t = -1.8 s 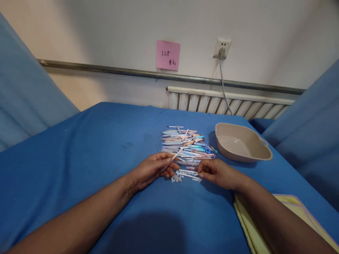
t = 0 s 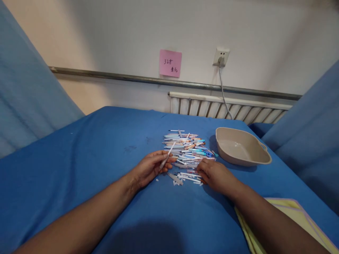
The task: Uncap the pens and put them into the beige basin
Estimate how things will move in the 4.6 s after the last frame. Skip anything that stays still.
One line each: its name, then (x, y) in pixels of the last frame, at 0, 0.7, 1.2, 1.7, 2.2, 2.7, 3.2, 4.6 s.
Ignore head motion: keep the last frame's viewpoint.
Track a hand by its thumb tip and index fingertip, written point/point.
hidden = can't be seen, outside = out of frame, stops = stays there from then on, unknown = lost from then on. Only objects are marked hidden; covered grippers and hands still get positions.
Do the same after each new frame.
white pen with pink print: (167, 155) (171, 152) (178, 159) (185, 166) (185, 168) (185, 169) (189, 168) (185, 170)
left hand: (170, 156)/(171, 155) (172, 156)/(173, 154) (175, 163)/(177, 161) (177, 169)/(183, 167) (179, 172)/(184, 169) (178, 173)/(185, 169) (179, 170)/(184, 168) (180, 173)/(184, 170)
right hand: (200, 172)/(198, 173) (201, 170)/(202, 171) (205, 154)/(203, 157) (197, 165)/(195, 165) (198, 168)/(196, 166) (196, 169)/(194, 169) (197, 172)/(194, 165) (194, 174)/(194, 173)

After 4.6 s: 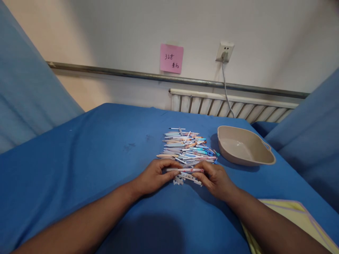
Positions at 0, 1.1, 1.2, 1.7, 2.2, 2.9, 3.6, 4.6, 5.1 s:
white pen with pink print: (185, 170) (186, 172) (186, 173) (184, 173) (186, 171) (190, 164) (185, 168) (186, 171) (200, 157)
left hand: (180, 173)/(184, 170) (180, 176)/(184, 172) (180, 177)/(184, 172) (180, 176)/(183, 172) (180, 176)/(183, 169) (178, 167)/(177, 163) (179, 170)/(178, 166) (180, 174)/(181, 169) (178, 170)/(179, 165)
right hand: (194, 174)/(194, 173) (195, 177)/(194, 176) (193, 177)/(195, 177) (194, 177)/(194, 176) (194, 175)/(194, 174) (196, 167)/(198, 168) (193, 171)/(196, 163) (193, 175)/(191, 175) (208, 161)/(205, 159)

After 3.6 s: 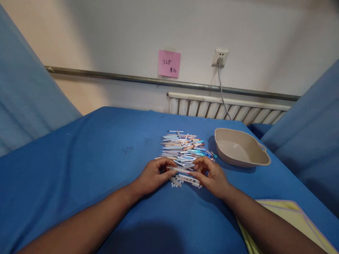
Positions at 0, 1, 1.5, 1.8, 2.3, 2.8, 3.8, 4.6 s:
white pen with pink print: (183, 171) (184, 173) (197, 159) (230, 140) (231, 153) (234, 154) (240, 158) (240, 158)
left hand: (177, 172)/(176, 169) (178, 176)/(179, 172) (176, 172)/(178, 168) (176, 171)/(178, 169) (174, 168)/(175, 167) (172, 165)/(173, 162) (171, 164)/(174, 163) (165, 158)/(167, 157)
right hand: (191, 174)/(194, 165) (191, 177)/(189, 177) (205, 163)/(202, 162) (235, 144)/(235, 144) (235, 157)/(236, 157) (216, 144)/(215, 145) (197, 183)/(196, 183) (201, 180)/(198, 182)

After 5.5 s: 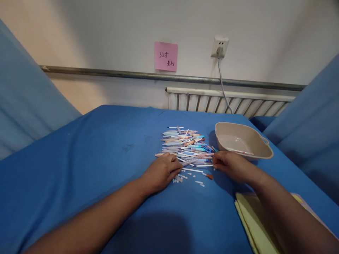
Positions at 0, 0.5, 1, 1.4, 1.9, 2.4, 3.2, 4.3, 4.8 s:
white pen with gray grip: (204, 166) (203, 168) (204, 167) (202, 167) (201, 167) (197, 167) (192, 165) (192, 162) (192, 162)
left hand: (181, 169)/(183, 171) (183, 171)/(182, 174) (182, 171)/(185, 172) (182, 171)/(185, 172) (182, 170)/(185, 172) (183, 171)/(186, 172) (167, 160)/(170, 160) (169, 163)/(172, 162) (170, 158)/(170, 158)
right hand: (217, 165)/(217, 168) (217, 167)/(216, 170) (217, 167)/(215, 169) (216, 167)/(215, 169) (215, 167)/(214, 169) (207, 168)/(207, 172) (198, 166)/(200, 170) stops

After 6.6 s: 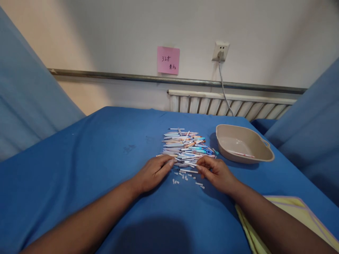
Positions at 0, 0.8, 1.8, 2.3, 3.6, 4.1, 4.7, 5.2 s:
white pen with gray grip: (189, 164) (187, 164) (185, 171) (188, 171) (179, 162) (173, 151) (171, 155) (174, 156)
left hand: (175, 163)/(180, 164) (176, 164)/(177, 167) (182, 175)/(185, 174) (186, 176)/(190, 178) (179, 166)/(182, 168) (174, 157)/(175, 158) (169, 153)/(174, 156) (174, 154)/(174, 159)
right hand: (198, 168)/(198, 170) (197, 168)/(198, 171) (195, 173)/(191, 173) (201, 172)/(193, 154) (215, 171)/(215, 171) (209, 167)/(207, 164) (209, 169)/(208, 168) (194, 172)/(188, 168)

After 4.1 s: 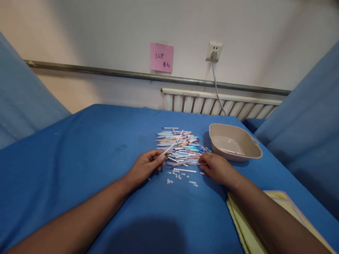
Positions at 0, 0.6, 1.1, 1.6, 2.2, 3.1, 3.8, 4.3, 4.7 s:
white pen with gray grip: (166, 151) (165, 155) (167, 157) (172, 161) (177, 164) (179, 167) (181, 167) (182, 172) (177, 173)
left hand: (168, 157)/(169, 158) (163, 153)/(168, 156) (167, 154)/(167, 159) (169, 163)/(168, 164) (168, 166)/(170, 167) (172, 170)/(173, 168) (174, 168)/(173, 169) (175, 175)/(175, 174) (176, 178)/(176, 176)
right hand: (203, 166)/(200, 164) (203, 168)/(201, 167) (187, 172)/(181, 168) (195, 162)/(190, 159) (194, 165)/(189, 162) (192, 170)/(186, 167) (191, 171)/(186, 166) (190, 174)/(188, 173) (190, 175)/(187, 173)

